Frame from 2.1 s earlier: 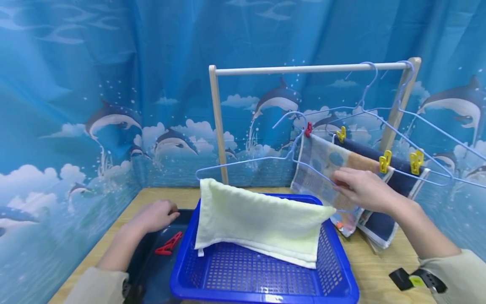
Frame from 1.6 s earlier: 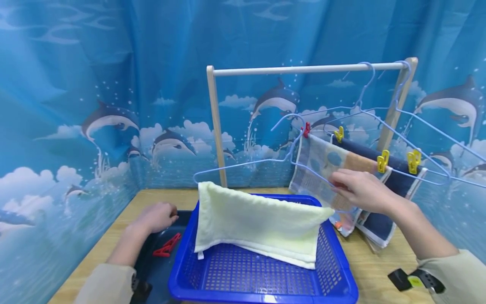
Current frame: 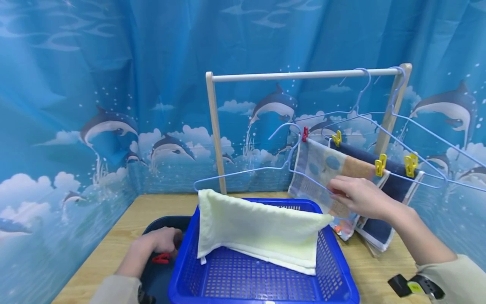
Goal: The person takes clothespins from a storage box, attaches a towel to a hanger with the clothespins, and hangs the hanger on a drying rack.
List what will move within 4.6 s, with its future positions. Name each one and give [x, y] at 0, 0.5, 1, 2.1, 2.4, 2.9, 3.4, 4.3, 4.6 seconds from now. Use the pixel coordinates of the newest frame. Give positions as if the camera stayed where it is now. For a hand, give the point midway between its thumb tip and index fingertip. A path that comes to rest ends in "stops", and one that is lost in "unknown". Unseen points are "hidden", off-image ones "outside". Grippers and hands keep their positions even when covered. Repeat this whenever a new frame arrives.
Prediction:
red clothespin: [162, 258] [162, 258] hidden hidden hidden hidden [177, 197] [194, 200] [200, 202]
left hand: [179, 249] [172, 250] [177, 242] [185, 232] [182, 220] [179, 203] [180, 191] [194, 201] [201, 203]

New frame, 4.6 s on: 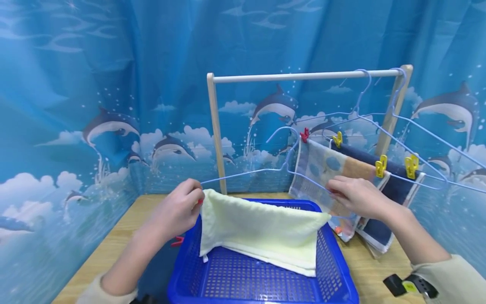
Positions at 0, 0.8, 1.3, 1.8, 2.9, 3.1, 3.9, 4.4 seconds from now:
red clothespin: [200, 202] [209, 199] [213, 200] hidden [214, 193] stops
left hand: [201, 203] [210, 197] [214, 200] [215, 201] [214, 203] [208, 202] [175, 208] [176, 217]

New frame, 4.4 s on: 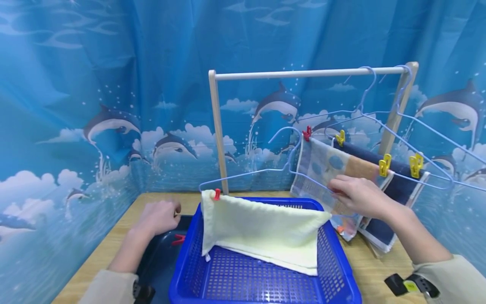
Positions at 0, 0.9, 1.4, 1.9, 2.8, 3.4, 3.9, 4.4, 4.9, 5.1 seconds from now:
red clothespin: [178, 240] [178, 240] [178, 240] [182, 239] [183, 235] [184, 233] [184, 219] [183, 212] [183, 204] [183, 202]
left hand: [177, 216] [178, 225] [181, 230] [185, 236] [185, 239] [182, 231] [178, 222] [178, 212] [180, 205] [180, 204]

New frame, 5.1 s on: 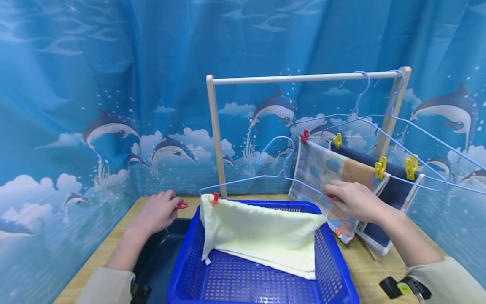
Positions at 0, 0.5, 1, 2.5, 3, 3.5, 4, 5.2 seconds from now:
red clothespin: [181, 205] [181, 203] [180, 204] [224, 207] [229, 203] [234, 203] [242, 197] [276, 205]
left hand: [178, 208] [179, 204] [178, 207] [223, 210] [231, 206] [236, 204] [246, 196] [279, 206]

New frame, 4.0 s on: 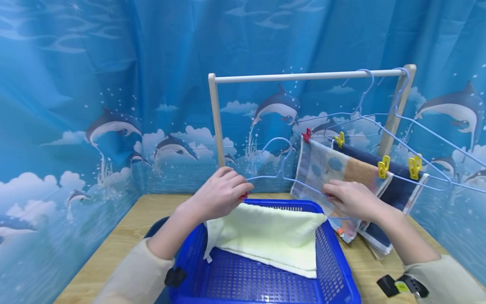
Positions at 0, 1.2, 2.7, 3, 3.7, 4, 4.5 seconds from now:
pale yellow towel: [263, 234] [265, 237] [266, 235] [266, 236] [268, 235] [272, 237] [276, 240]
red clothespin: [244, 196] [278, 204] [278, 205] [280, 207] [294, 202] [300, 202] [309, 203]
left hand: [248, 195] [281, 205] [283, 206] [283, 207] [296, 201] [301, 198] [306, 202]
right hand: [326, 200] [326, 200] [327, 189] stops

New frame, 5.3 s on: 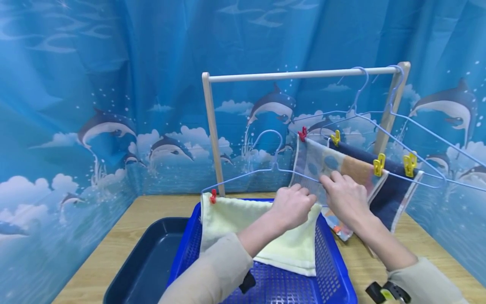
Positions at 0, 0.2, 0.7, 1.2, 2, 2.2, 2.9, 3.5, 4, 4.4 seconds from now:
pale yellow towel: [278, 243] [278, 243] [278, 242] [276, 242] [272, 239] [269, 235] [266, 224] [282, 210] [297, 201] [306, 191]
light blue wire hanger: [275, 169] [275, 169] [275, 170] [275, 170] [277, 166] [279, 165] [292, 158] [313, 145] [331, 134] [340, 122]
red clothespin: [213, 196] [214, 196] [214, 195] [212, 195] [214, 192] [214, 191] [229, 178] [239, 169] [253, 156] [263, 143]
red clothespin: hidden hidden hidden hidden [310, 206] [310, 203] [322, 199] [341, 192] [356, 185] [365, 175]
left hand: [308, 205] [308, 206] [308, 205] [309, 204] [305, 200] [297, 195] [239, 173] [214, 170] [217, 169] [221, 168]
right hand: [326, 187] [326, 188] [327, 189] [327, 188] [326, 186] [327, 186] [343, 181] [364, 172] [385, 165] [395, 156]

